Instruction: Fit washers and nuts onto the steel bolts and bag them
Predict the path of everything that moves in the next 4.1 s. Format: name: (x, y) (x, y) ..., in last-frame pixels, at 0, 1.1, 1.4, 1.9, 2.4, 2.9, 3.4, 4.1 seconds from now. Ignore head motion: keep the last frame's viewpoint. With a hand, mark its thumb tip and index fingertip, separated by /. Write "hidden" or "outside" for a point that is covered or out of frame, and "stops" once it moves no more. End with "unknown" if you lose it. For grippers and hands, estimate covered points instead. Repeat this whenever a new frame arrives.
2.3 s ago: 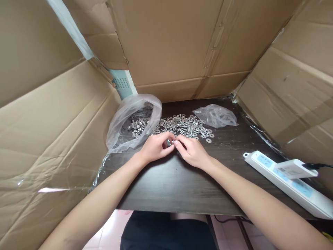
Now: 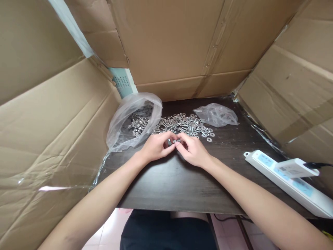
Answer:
left hand: (175, 145)/(175, 142) (174, 145)/(175, 141) (174, 145)/(176, 141) (174, 145)/(175, 141) (174, 145)/(175, 141) (174, 145)/(175, 141) (173, 145)/(176, 139) (173, 143)/(177, 135)

